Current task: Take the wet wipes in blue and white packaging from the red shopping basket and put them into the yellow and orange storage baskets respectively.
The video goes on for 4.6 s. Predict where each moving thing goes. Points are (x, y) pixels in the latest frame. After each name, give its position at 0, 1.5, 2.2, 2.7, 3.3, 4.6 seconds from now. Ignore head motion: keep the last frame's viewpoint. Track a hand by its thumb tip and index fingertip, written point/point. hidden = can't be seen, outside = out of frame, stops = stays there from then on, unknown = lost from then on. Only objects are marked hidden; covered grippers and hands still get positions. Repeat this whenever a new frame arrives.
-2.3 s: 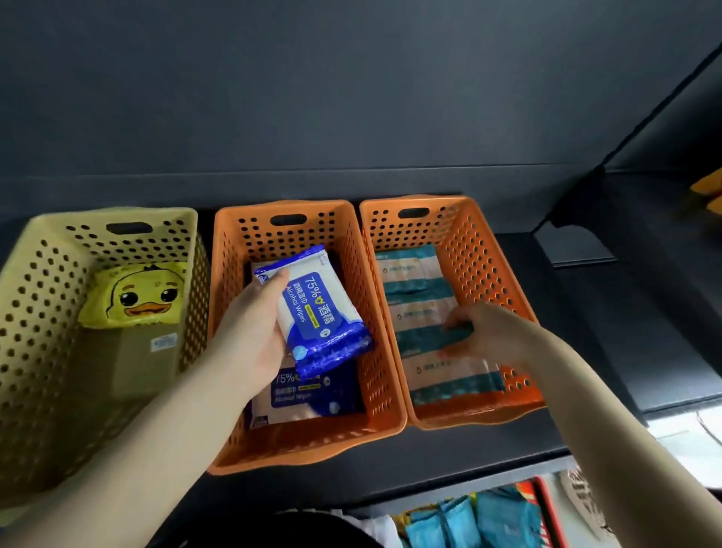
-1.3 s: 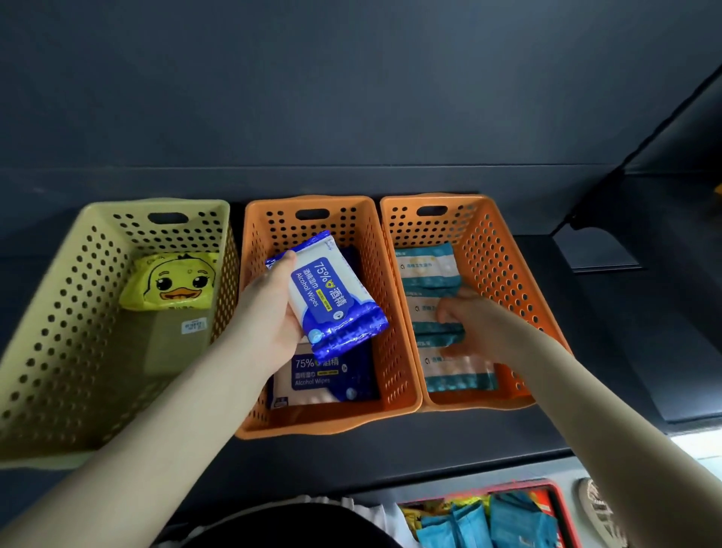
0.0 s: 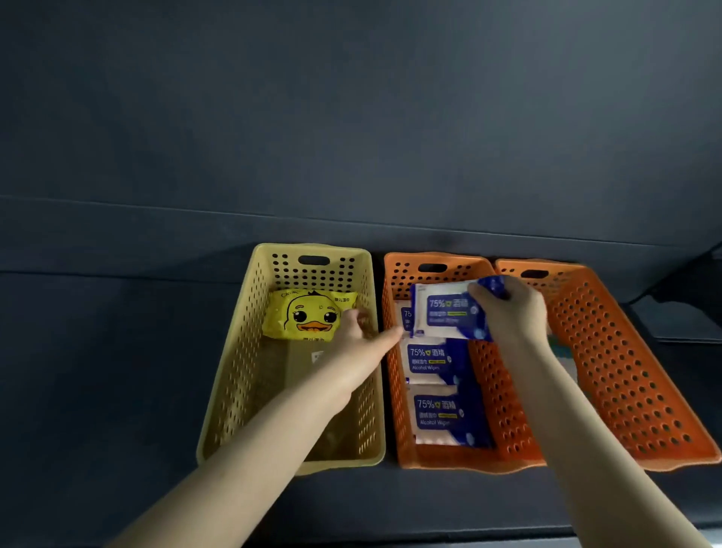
blue and white alcohol wipes pack: (453, 311) (424, 313) stops
left hand: (405, 319)/(376, 307) (330, 542)/(336, 480) outside outside outside outside
right hand: (473, 282)/(481, 291) (464, 499)/(468, 457) outside outside outside outside

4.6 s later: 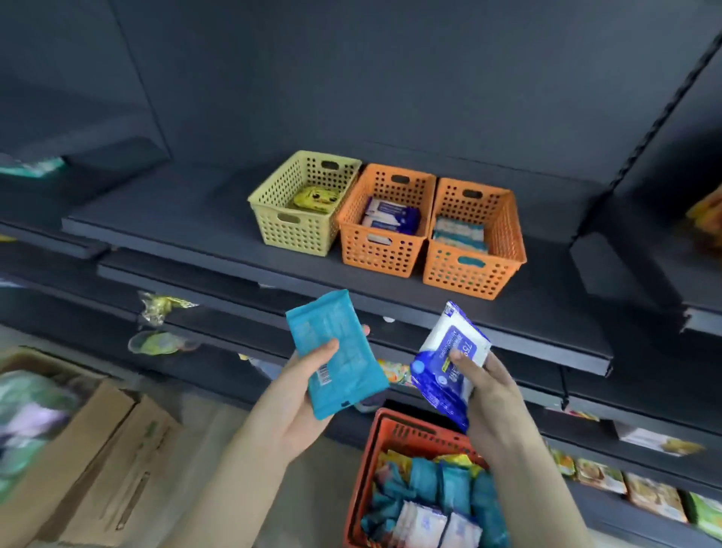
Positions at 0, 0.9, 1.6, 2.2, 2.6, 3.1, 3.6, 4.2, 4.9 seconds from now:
teal and white wipes pack: (336, 353) (216, 234) (320, 181) (327, 179) (333, 174) (340, 166) (428, 188) (466, 221) (455, 231)
blue and white alcohol wipes pack: (451, 364) (298, 229) (398, 179) (381, 213) stops
left hand: (340, 342)/(352, 320) (219, 200)/(235, 221) (305, 155)/(311, 172) (317, 165)/(316, 169) (321, 164)/(322, 168) (327, 163)/(327, 161) (409, 177)/(413, 176) (438, 194)/(432, 185) (436, 199)/(430, 191)
right hand: (448, 356)/(446, 340) (313, 230)/(329, 221) (405, 174)/(417, 179) (381, 218)/(391, 213) (382, 221)/(393, 209) (385, 206)/(395, 202) (451, 176)/(444, 182) (478, 204)/(478, 215) (452, 226)/(462, 222)

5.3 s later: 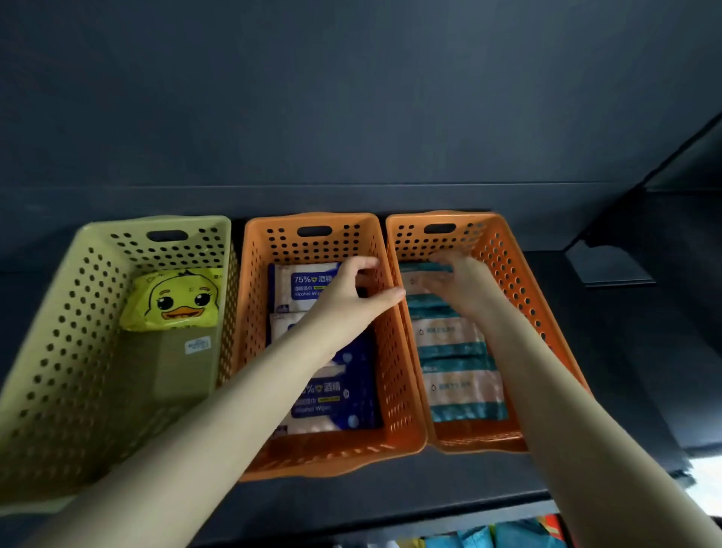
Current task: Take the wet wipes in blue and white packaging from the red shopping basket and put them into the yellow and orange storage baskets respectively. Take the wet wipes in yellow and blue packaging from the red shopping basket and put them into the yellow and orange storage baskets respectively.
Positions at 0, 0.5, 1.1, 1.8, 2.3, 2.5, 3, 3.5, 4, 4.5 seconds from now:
teal and white wipes pack: (426, 284) (444, 285) stops
yellow duck wipes pack: hidden outside outside outside (408, 540) (409, 541) outside outside outside outside
left hand: (405, 287)/(383, 259) outside outside outside/(403, 540) (409, 537)/(399, 521) (411, 539)/(400, 533) outside outside outside outside
right hand: (417, 275)/(429, 254) outside outside outside outside/(492, 543) outside/(493, 543) outside outside outside outside

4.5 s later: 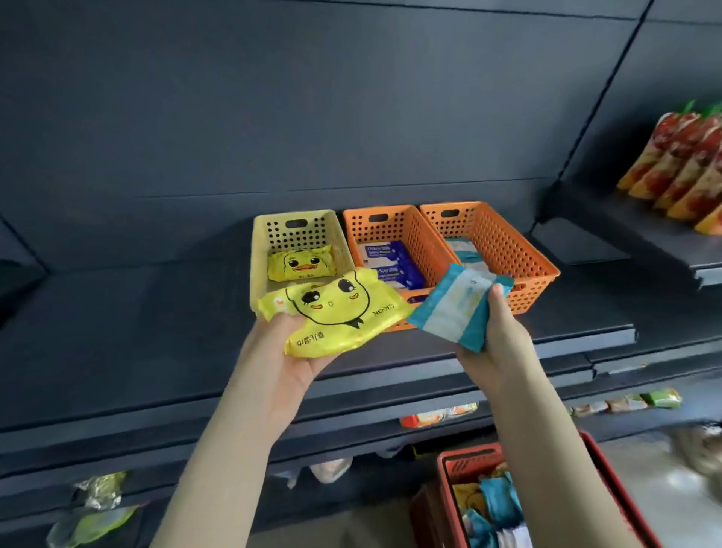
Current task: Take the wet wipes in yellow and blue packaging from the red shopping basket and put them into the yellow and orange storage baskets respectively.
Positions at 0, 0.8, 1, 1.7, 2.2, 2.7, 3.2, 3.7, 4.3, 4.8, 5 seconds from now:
yellow duck wipes pack: (334, 311) (413, 227) (410, 223) (404, 224) (385, 216) (321, 228) (288, 223) (301, 237) (290, 223) (300, 230) (304, 256)
teal and white wipes pack: (460, 306) (502, 239) (480, 243) (461, 267) (467, 265) (473, 262) stops
left hand: (310, 315)/(314, 276) (391, 213)/(395, 214) (387, 208)/(393, 212) (380, 211)/(391, 214) (344, 198)/(361, 202) (268, 200)/(285, 195) (234, 202)/(256, 198) (259, 194)/(272, 208) (246, 205)/(253, 215) (250, 219)/(255, 217) (259, 225)/(248, 218)
right hand: (494, 284)/(465, 278) (507, 232)/(508, 220) (493, 228)/(491, 223) (468, 264)/(474, 246) (422, 189)/(415, 202) (354, 201)/(349, 212) (330, 195)/(324, 202) (315, 215)/(307, 205) (316, 202)/(306, 214) (336, 200)/(327, 212) (316, 216)/(321, 239)

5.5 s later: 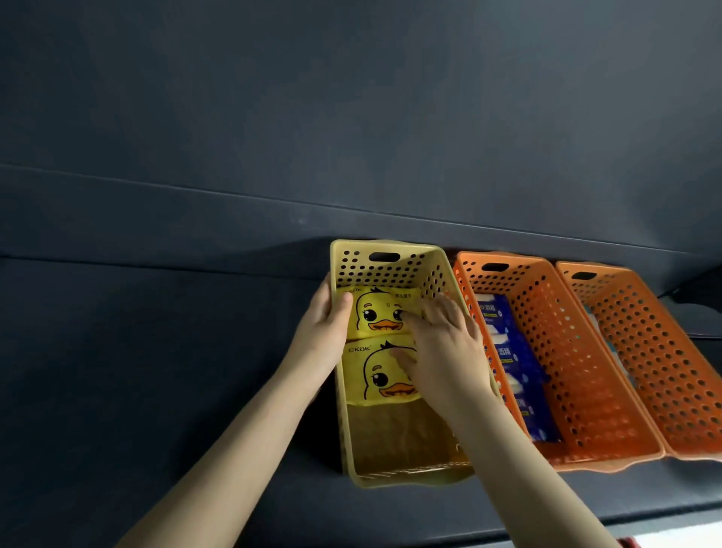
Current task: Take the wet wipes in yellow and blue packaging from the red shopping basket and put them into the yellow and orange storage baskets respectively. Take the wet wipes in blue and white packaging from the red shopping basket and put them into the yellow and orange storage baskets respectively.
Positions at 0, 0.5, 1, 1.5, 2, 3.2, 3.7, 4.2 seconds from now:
yellow duck wipes pack: (385, 371) (379, 371) (381, 370) (445, 447) stops
left hand: (347, 285)/(337, 265) (348, 291)/(340, 268) (349, 290)/(341, 267) (514, 414)/(506, 344) outside outside outside outside
right hand: (391, 344)/(402, 303) (372, 382)/(375, 337) (372, 392)/(377, 338) (651, 518)/(648, 456) outside outside outside outside

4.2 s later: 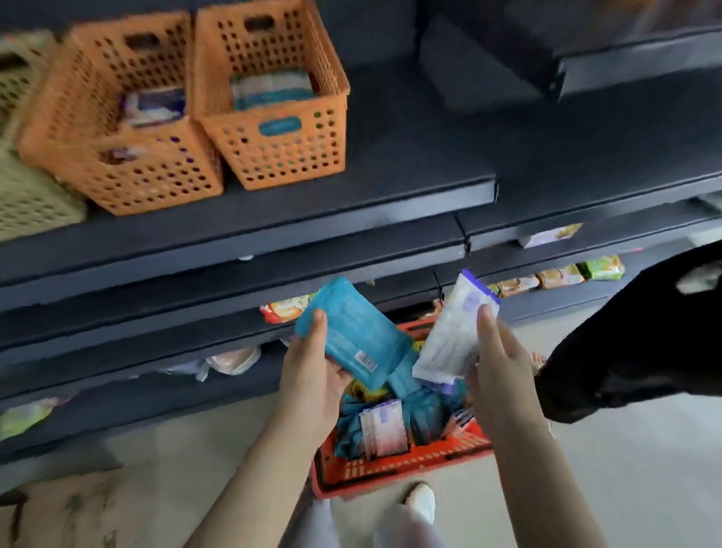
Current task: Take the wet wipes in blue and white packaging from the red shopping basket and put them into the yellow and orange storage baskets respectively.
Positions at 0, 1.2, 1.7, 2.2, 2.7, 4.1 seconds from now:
teal and white wipes pack: (353, 332) outside outside outside (10, 89) (119, 9)
blue and white alcohol wipes pack: (456, 329) outside (23, 92) (107, 57) (156, 166) (162, 164)
left hand: (323, 311)/(336, 303) outside outside outside outside (78, 5)/(91, 7)
right hand: (480, 309)/(461, 319) outside outside/(50, 53) (94, 33)/(113, 16) (153, 154)/(153, 139) (137, 4)/(147, 15)

